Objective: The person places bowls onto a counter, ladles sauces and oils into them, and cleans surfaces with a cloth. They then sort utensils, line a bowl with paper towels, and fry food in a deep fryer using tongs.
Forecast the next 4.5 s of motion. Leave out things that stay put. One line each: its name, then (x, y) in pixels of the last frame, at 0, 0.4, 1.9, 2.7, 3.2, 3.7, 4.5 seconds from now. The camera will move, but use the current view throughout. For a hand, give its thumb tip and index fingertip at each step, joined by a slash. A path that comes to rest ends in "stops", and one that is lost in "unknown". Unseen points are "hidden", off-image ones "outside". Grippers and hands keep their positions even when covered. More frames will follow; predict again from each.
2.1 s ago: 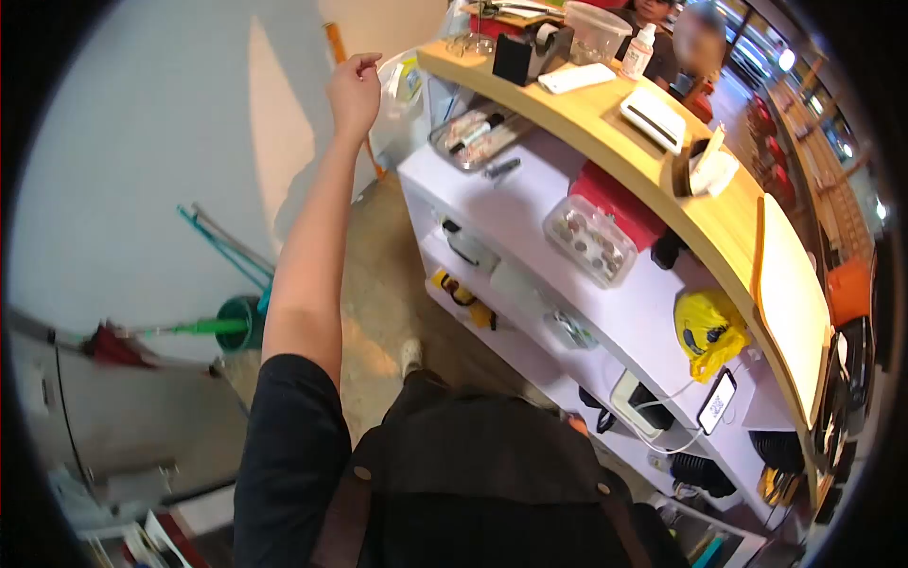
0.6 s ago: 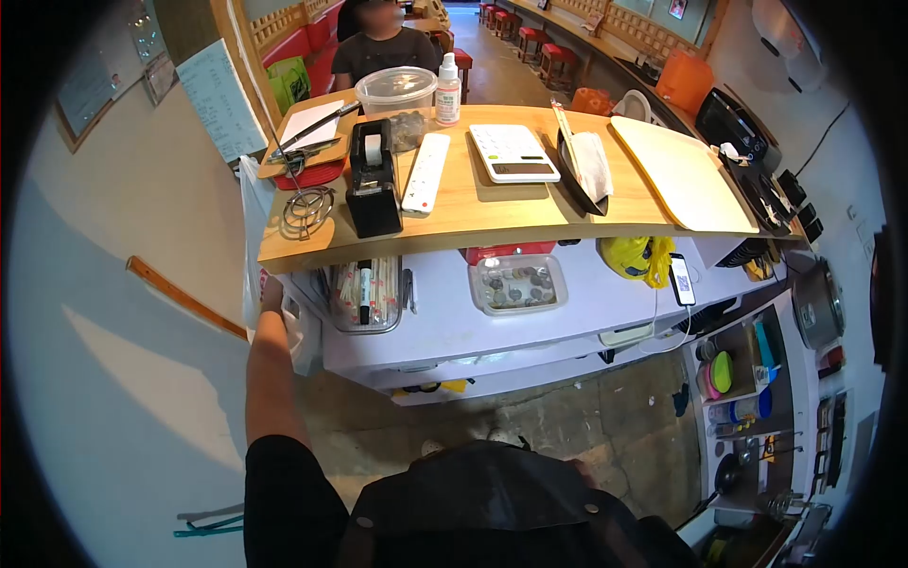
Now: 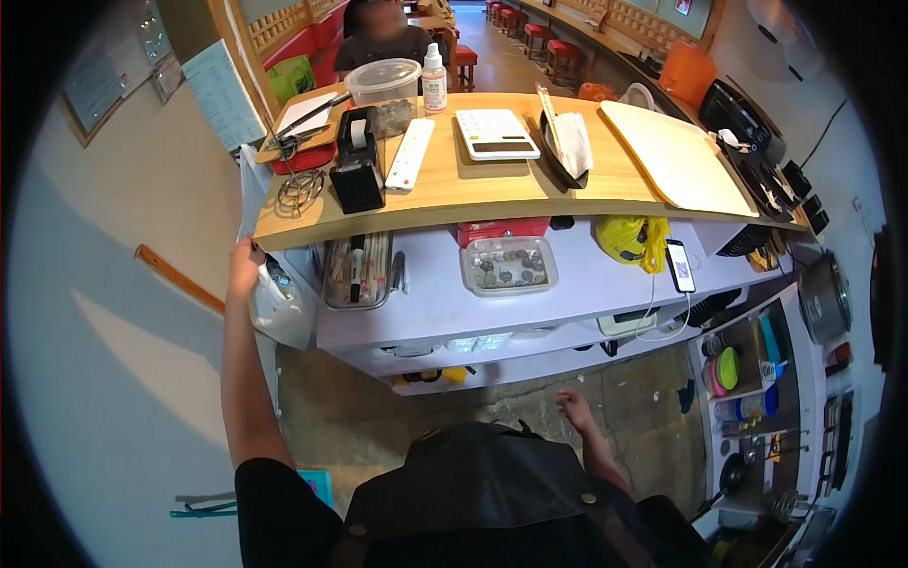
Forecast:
small black dish: hidden (219, 253) (560, 454) (212, 306) hidden hidden hidden
left hand: (264, 241)/(261, 238) (180, 251)/(185, 250) (284, 240)/(290, 239) (195, 320)/(192, 331) (330, 282)/(321, 275) (601, 418)/(595, 413) (714, 395)/(715, 388)
right hand: (559, 400)/(557, 395) (513, 377)/(509, 364) (570, 470)/(571, 465) (412, 361)/(402, 335) (608, 445)/(606, 435) (719, 446)/(718, 440) (703, 416)/(704, 414)

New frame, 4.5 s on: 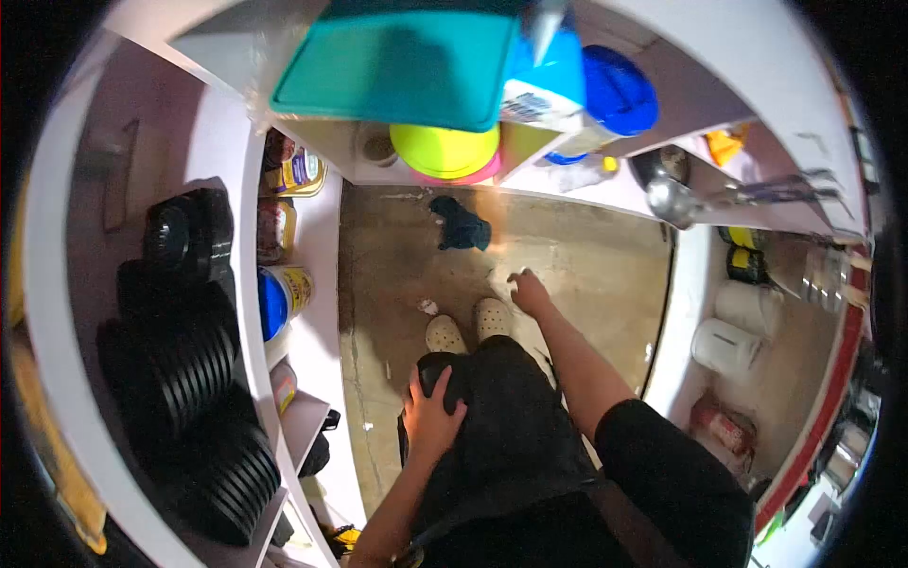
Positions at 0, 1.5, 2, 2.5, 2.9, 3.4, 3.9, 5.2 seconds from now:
left hand: (462, 404)/(448, 371) (397, 502)/(394, 486) unknown

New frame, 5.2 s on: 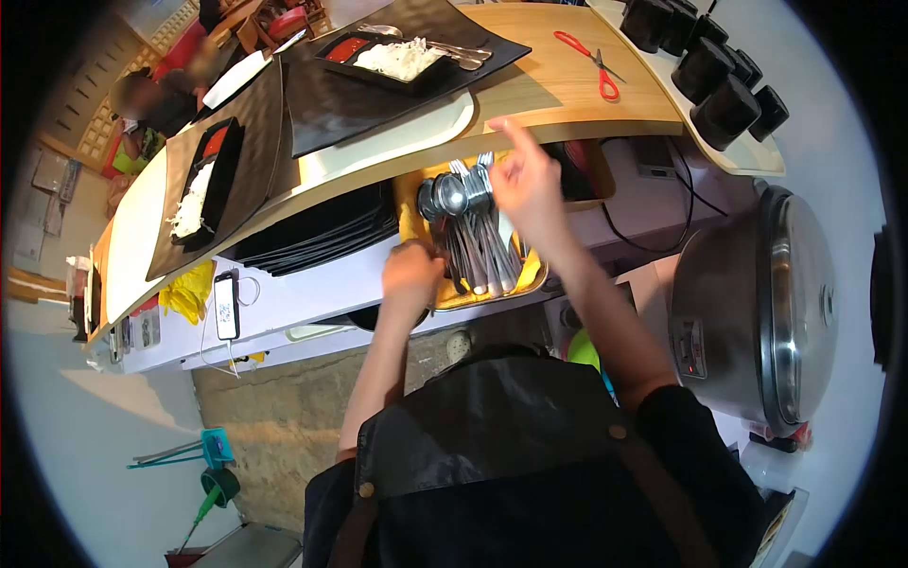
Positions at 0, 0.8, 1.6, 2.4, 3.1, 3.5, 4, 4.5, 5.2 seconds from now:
metal spoon: hidden (472, 209) (560, 246) (558, 276) (223, 117) hidden hidden hidden hidden
metal fork: hidden (432, 251) (497, 238) (555, 273) (224, 122) hidden hidden hidden hidden
left hand: (437, 258)/(428, 255) (435, 254)/(436, 253) (485, 227)/(475, 231) (509, 300)/(508, 285) (182, 263)/(173, 237) (198, 257)/(198, 228) (313, 316)/(307, 296) (495, 400)/(504, 391) (451, 267)/(451, 269)
right hand: (493, 161)/(497, 130) (472, 224)/(480, 222) (559, 252)/(557, 256) (563, 293)/(561, 297) (236, 141)/(250, 138) (229, 140)/(238, 127) (606, 393)/(626, 404) (647, 387)/(646, 384) (652, 417)/(653, 406)

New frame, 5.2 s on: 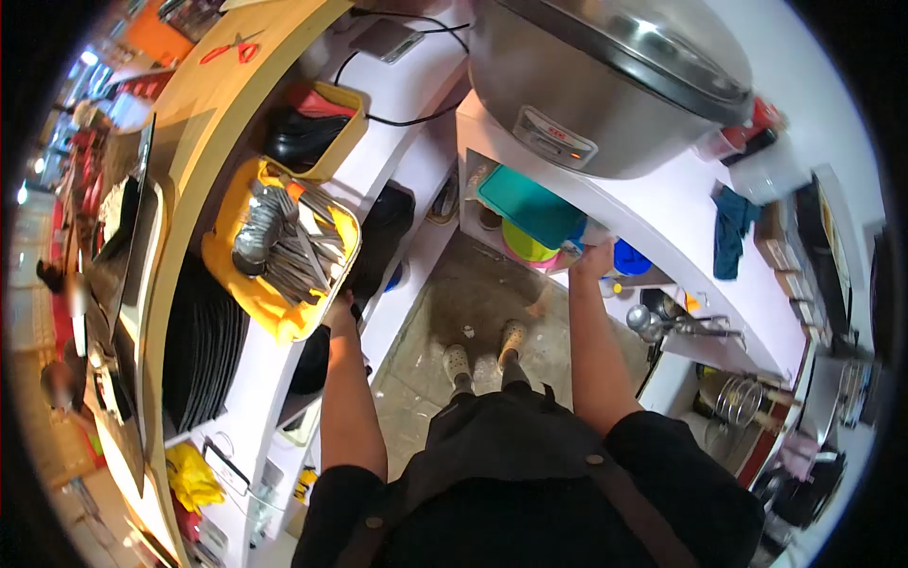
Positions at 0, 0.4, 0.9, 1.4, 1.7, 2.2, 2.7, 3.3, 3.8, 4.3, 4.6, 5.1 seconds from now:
black bowl: hidden (357, 310) (539, 325) (597, 267) (555, 292) (629, 361) (702, 473) (788, 458) (808, 405) stops
white paper towel: (594, 234) (597, 236) (597, 238) (607, 248) (637, 271) (636, 370) (708, 480) (811, 477) (819, 403) (821, 410) (819, 412) hidden
left hand: (327, 285)/(330, 286) (349, 333)/(329, 325) (509, 330)/(503, 305) (563, 277)/(558, 265) (556, 301)/(548, 289) (598, 370)/(603, 341) (742, 453)/(748, 446) (815, 469)/(818, 471) (846, 409)/(846, 412) (812, 406)/(810, 411) (811, 400)/(808, 406) outside
right hand: (612, 233)/(604, 224) (615, 239)/(608, 229) (615, 242)/(607, 234) (600, 278)/(598, 282) (659, 293)/(673, 262) (647, 396)/(678, 379) (694, 500)/(697, 480) (788, 478)/(787, 463) (806, 419)/(804, 414) (802, 421)/(795, 417) (783, 471)/(783, 459) outside

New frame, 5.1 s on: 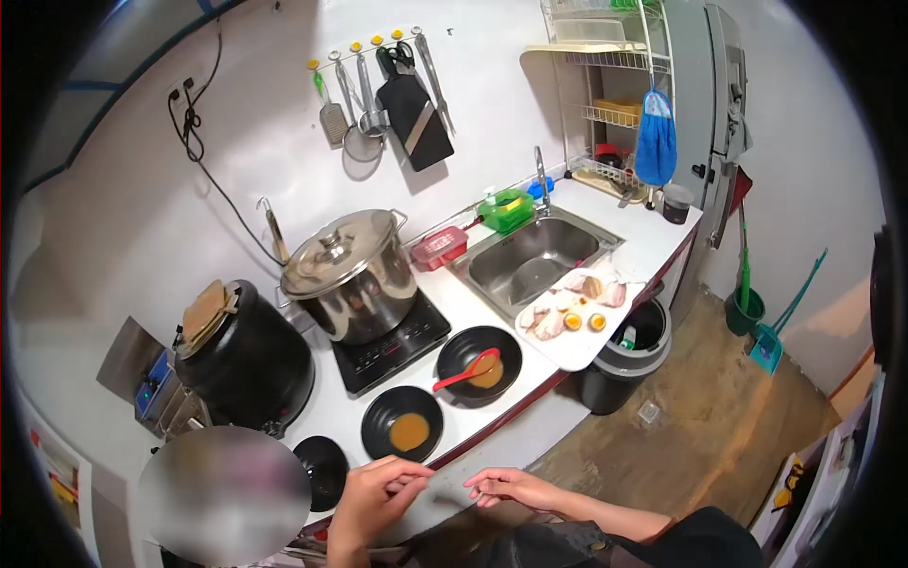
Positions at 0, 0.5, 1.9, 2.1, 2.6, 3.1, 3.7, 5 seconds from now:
metal tongs: (430, 74) (430, 74) (423, 79) (411, 81) (546, 89) (521, 237) hidden (165, 471)
left hand: (420, 482)/(422, 473) (510, 184)/(510, 187) (433, 89)/(423, 92) (419, 91)/(416, 97) (550, 111)/(550, 114) (577, 321)/(571, 297) outside (146, 471)/(145, 471)
right hand: (482, 484)/(466, 486) (580, 344)/(566, 342) (655, 234)/(648, 234) (658, 239)/(651, 239) (637, 200)/(628, 201) (536, 260)/(539, 264) (346, 468)/(315, 459) (195, 530)/(174, 521)

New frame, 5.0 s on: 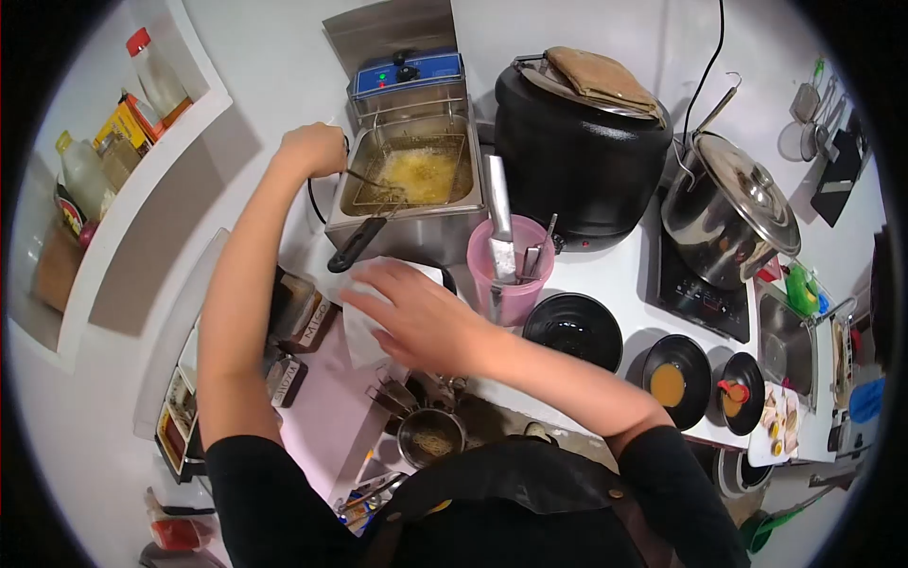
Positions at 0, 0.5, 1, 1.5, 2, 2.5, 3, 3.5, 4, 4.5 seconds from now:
metal tongs: (360, 177) (322, 153) (319, 143) (314, 174) (350, 176) (372, 165) (372, 153) (359, 154) (386, 169) (352, 160)
wire fryer basket with black handle: (411, 173) (399, 165) (395, 159) (396, 162) (393, 172) (398, 171) (398, 171) (392, 168) (392, 151) (396, 156)
left hand: (330, 161)/(327, 159) (280, 151)/(283, 150) (289, 145)/(295, 140) (277, 172)/(280, 171) (318, 173)/(318, 171) (348, 147)/(345, 148) (348, 147)/(347, 144) (309, 152)/(321, 146) (343, 156)/(359, 151) (314, 152)/(324, 146)
right hand: (389, 326)/(358, 292) (360, 286)/(347, 269) (371, 310)/(360, 294) (373, 310)/(361, 294) (380, 290)/(350, 262) (461, 382)/(436, 353) (455, 388)/(430, 362) (354, 290)/(361, 282) (372, 313)/(375, 304) (368, 306)/(370, 297)

